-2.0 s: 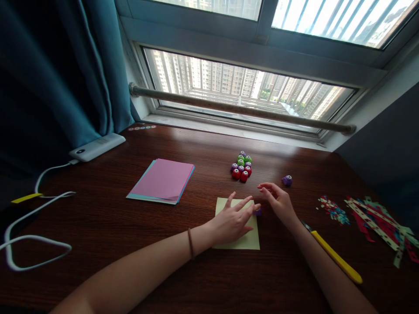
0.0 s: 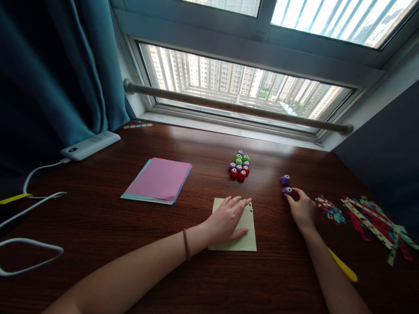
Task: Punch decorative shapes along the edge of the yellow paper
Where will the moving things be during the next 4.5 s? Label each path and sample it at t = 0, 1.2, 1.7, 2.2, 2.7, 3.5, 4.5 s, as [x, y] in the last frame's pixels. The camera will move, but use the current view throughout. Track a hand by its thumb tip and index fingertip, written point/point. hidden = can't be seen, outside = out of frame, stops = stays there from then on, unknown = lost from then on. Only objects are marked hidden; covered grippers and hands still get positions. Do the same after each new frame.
red craft punch: [242, 176] [242, 176] [242, 176] [242, 176] [242, 176] [242, 176] [259, 210]
right hand: [287, 192]/[289, 190] [254, 210]/[253, 211] [276, 194]/[276, 194] [331, 196]/[329, 195] [328, 192]/[327, 190] [238, 175]/[244, 176] [260, 214]/[259, 208]

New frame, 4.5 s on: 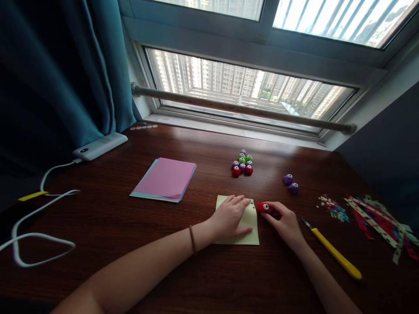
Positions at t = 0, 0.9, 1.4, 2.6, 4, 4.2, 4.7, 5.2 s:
red craft punch: [263, 208] [263, 209] [263, 207] [259, 211] stops

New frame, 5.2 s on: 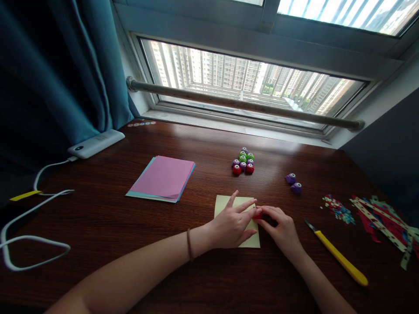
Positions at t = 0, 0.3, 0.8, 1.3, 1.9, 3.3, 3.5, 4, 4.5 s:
red craft punch: [257, 215] [257, 215] [255, 218] hidden hidden [266, 208] [275, 199] [286, 189] [286, 189]
left hand: [257, 231]/[263, 211] [256, 227]/[262, 213] [252, 221]/[253, 221] [251, 220]/[253, 221] [249, 220]/[252, 220] [252, 229]/[255, 204] [251, 227]/[255, 205] [253, 230]/[255, 202] [253, 229]/[256, 198]
right hand: [259, 219]/[258, 209] [268, 203]/[265, 196] [254, 184]/[249, 179] [254, 185]/[250, 180] [254, 187]/[249, 181] [269, 212]/[267, 205] [275, 203]/[277, 197] [280, 197]/[287, 190] [257, 213]/[260, 204]

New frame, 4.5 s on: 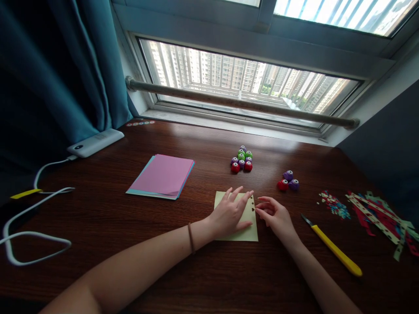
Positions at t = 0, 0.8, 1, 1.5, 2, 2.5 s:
yellow paper sheet: [236, 218] [236, 218] [236, 218] [246, 216] [255, 247] [257, 247]
left hand: [251, 224]/[254, 194] [252, 224]/[252, 197] [252, 224]/[252, 197] [256, 210]/[250, 175] [252, 203]/[250, 201] [252, 204]/[252, 203]
right hand: [256, 208]/[258, 200] [266, 214]/[256, 209] [263, 213]/[255, 207] [263, 207]/[263, 195] stops

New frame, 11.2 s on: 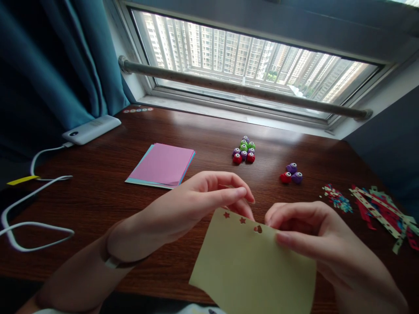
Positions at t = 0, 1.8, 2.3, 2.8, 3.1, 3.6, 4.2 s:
yellow paper sheet: [255, 264] [263, 219] [260, 216] stops
red craft punch: [251, 158] [251, 158] [251, 158] [251, 158] [251, 158] [250, 158] [272, 190]
left hand: [249, 193]/[254, 201] [251, 243]/[250, 219] [254, 242]/[251, 215] [265, 250]/[263, 222] [265, 250]/[264, 221] [261, 236]/[261, 216] [256, 225]/[250, 193]

